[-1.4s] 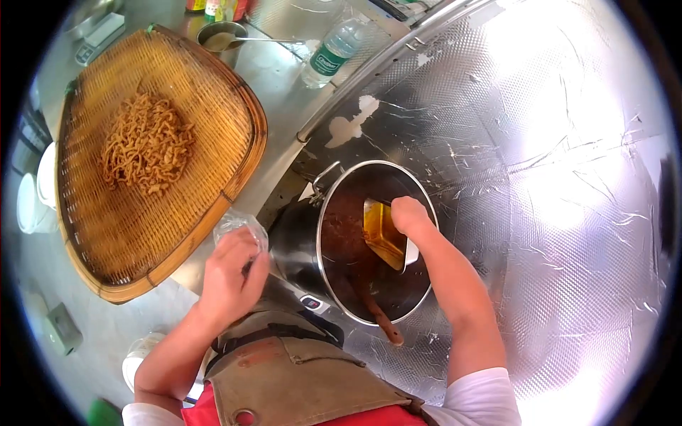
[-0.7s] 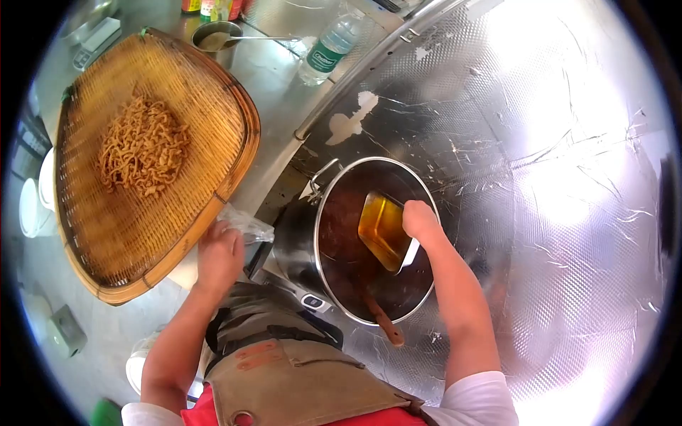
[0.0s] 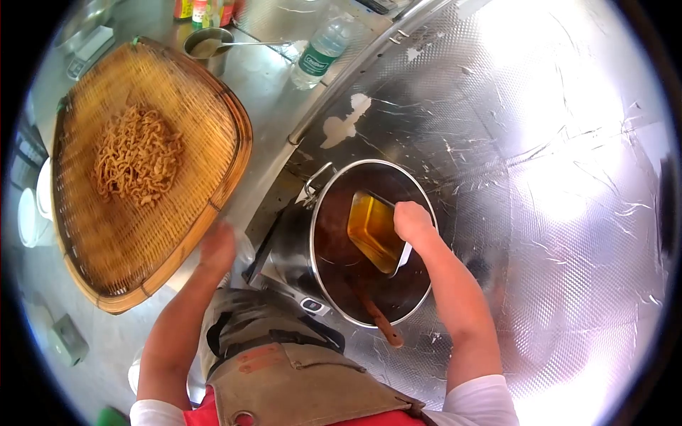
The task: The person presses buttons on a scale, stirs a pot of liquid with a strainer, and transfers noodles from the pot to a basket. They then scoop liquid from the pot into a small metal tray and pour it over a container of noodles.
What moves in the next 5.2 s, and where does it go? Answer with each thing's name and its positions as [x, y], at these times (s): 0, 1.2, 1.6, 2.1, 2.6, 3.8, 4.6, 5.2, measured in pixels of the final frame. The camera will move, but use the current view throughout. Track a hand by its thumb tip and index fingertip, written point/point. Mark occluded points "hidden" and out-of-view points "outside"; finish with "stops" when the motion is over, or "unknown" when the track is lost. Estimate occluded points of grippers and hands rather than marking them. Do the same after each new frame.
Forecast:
small rectangular metal tray: [377, 232] [386, 246] [383, 248] [380, 258] [387, 256] [362, 235] [365, 250] [375, 245]
clear plastic bag: [241, 251] [214, 236] stops
left hand: [230, 233]/[228, 230] [212, 279]/[207, 265] [212, 289]/[209, 279] [206, 293]/[203, 287] [217, 291]/[214, 286] [203, 313]/[200, 308] [210, 307]/[207, 302] [206, 311]/[203, 306]
right hand: [404, 216]/[402, 219] [411, 233]/[410, 232] [407, 236]/[407, 235] [413, 258]/[410, 256] [415, 280]/[414, 271] [381, 265]/[385, 261] [388, 274]/[393, 274] [387, 231]/[390, 229]

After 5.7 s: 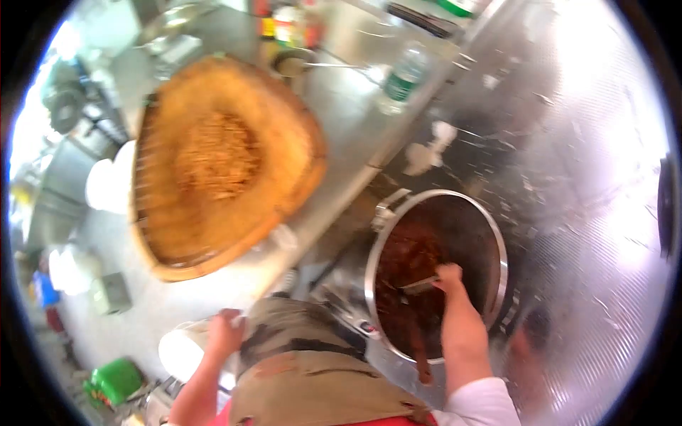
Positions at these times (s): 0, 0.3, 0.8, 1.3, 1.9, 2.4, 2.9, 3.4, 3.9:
small rectangular metal tray: [416, 272] [422, 255] [437, 268] [437, 279] [443, 273] [418, 266] [444, 267] [453, 274] [441, 263]
left hand: [242, 321]/[238, 315] [255, 312]/[250, 305] [266, 292]/[264, 286] [264, 290]/[262, 286] [255, 300]/[252, 296] [252, 319]/[248, 313] [273, 299]/[271, 292] [274, 304]/[272, 297] [272, 305]/[269, 300]
right hand: [436, 284]/[443, 278] [437, 284]/[441, 283] [438, 314]/[443, 304] [457, 298]/[459, 295] [454, 256]/[457, 252] [437, 280]/[438, 279] [445, 309]/[450, 303] [455, 311]/[461, 307] [439, 307]/[446, 304]

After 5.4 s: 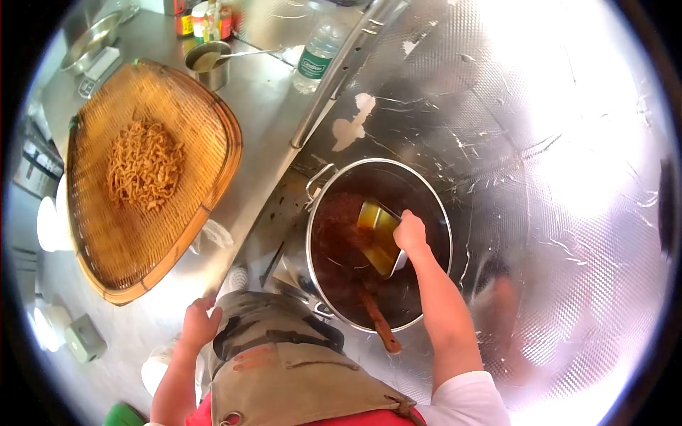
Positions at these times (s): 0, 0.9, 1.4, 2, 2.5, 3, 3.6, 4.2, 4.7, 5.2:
small rectangular metal tray: [382, 237] [360, 225] [384, 229] [393, 245] [380, 241] [384, 243] [418, 252] [410, 261] [377, 265] [378, 265]
left hand: [218, 311]/[213, 304] [215, 329]/[210, 323] [212, 301]/[209, 294] [208, 301]/[206, 296] [216, 297]/[212, 292] [270, 287]/[270, 277] [283, 286]/[279, 275] [316, 292]/[311, 283] [374, 274]/[368, 287] [358, 270]/[354, 278]
right hand: [404, 227]/[405, 223] [382, 248]/[386, 247] [394, 274]/[398, 265] [423, 240]/[425, 239] [412, 237]/[410, 234] [424, 261]/[423, 261] [446, 278]/[450, 281] [438, 285]/[442, 290] [400, 281]/[404, 284] [375, 296]/[379, 299]

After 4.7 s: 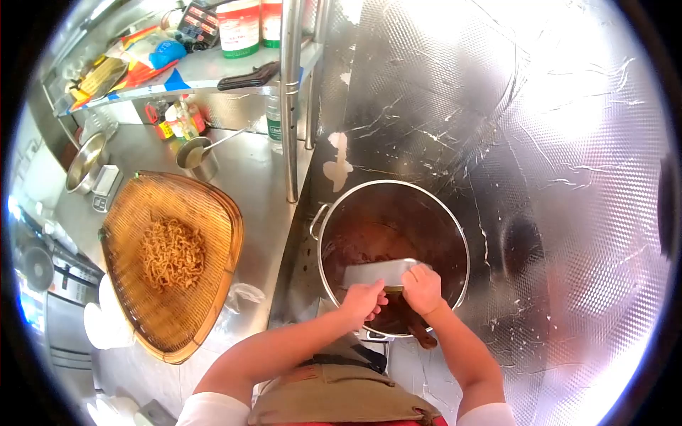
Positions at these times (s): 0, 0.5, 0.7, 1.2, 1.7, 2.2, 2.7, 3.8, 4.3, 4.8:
small rectangular metal tray: [382, 274] [382, 273] [375, 274] [362, 277] [352, 279] [357, 279] [356, 278] [362, 276] [364, 278] [355, 277]
left hand: [382, 283]/[383, 296] [369, 284]/[367, 292] [354, 289]/[350, 292] [328, 288]/[330, 290] [330, 284]/[328, 292] [329, 284]/[326, 289] [329, 285]/[328, 288] [328, 284]/[328, 295] [330, 285]/[330, 295] [328, 283]/[323, 291]
right hand: [407, 280]/[411, 282] [387, 300]/[390, 301] [367, 306]/[370, 305] [333, 316]/[333, 313] [381, 316]/[385, 314] [389, 319]/[395, 320] [379, 325]/[385, 323] [376, 328]/[379, 329] [376, 328]/[378, 331] [365, 330]/[368, 325]

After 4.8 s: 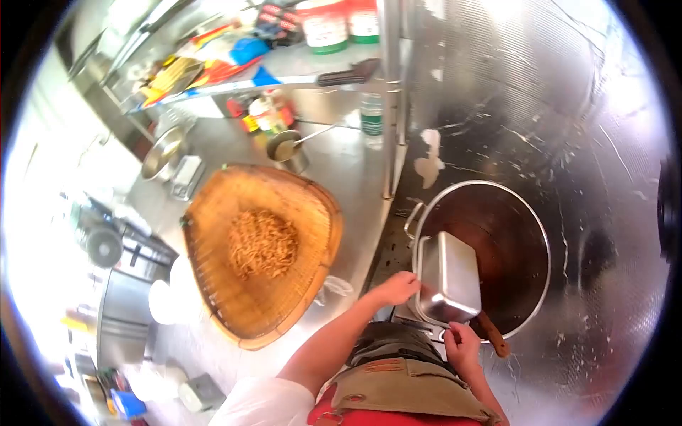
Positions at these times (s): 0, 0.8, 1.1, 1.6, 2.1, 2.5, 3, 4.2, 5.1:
left hand: [420, 282]/[413, 290] [419, 284]/[414, 288] [417, 289]/[419, 291] [421, 284]/[422, 293] [423, 284]/[420, 294] [422, 283]/[417, 294] [423, 284]/[417, 293] [419, 291]/[412, 298] [421, 306]/[417, 312]
right hand: [447, 332]/[451, 327] [442, 331]/[443, 326] [442, 331]/[442, 325] [447, 331]/[445, 328] [445, 330]/[444, 328] [445, 330]/[444, 328] [444, 329]/[444, 328] [434, 326]/[436, 326] [432, 324]/[436, 325]

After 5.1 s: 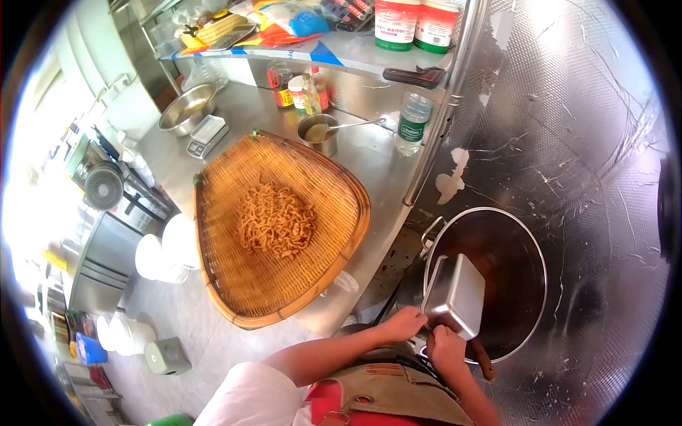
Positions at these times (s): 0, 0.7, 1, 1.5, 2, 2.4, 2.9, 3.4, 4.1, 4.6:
small rectangular metal tray: [454, 295] [455, 299] [471, 297] [518, 280] [520, 274] [520, 271] [526, 271] [488, 280] [484, 286] [504, 285]
left hand: [425, 316]/[419, 322] [427, 318]/[420, 322] [452, 305]/[442, 319] [511, 274]/[506, 284] [516, 264]/[513, 274] [520, 258]/[517, 268] [532, 248]/[531, 253] [489, 273]/[483, 287] [458, 294]/[454, 309] [458, 322]/[458, 305]
right hand: [432, 336]/[436, 338] [449, 342]/[437, 347] [467, 337]/[460, 340] [523, 315]/[517, 316] [526, 309]/[521, 308] [528, 303]/[523, 303] [543, 292]/[536, 292] [495, 309]/[497, 311] [489, 325]/[489, 329] [493, 313]/[486, 316]

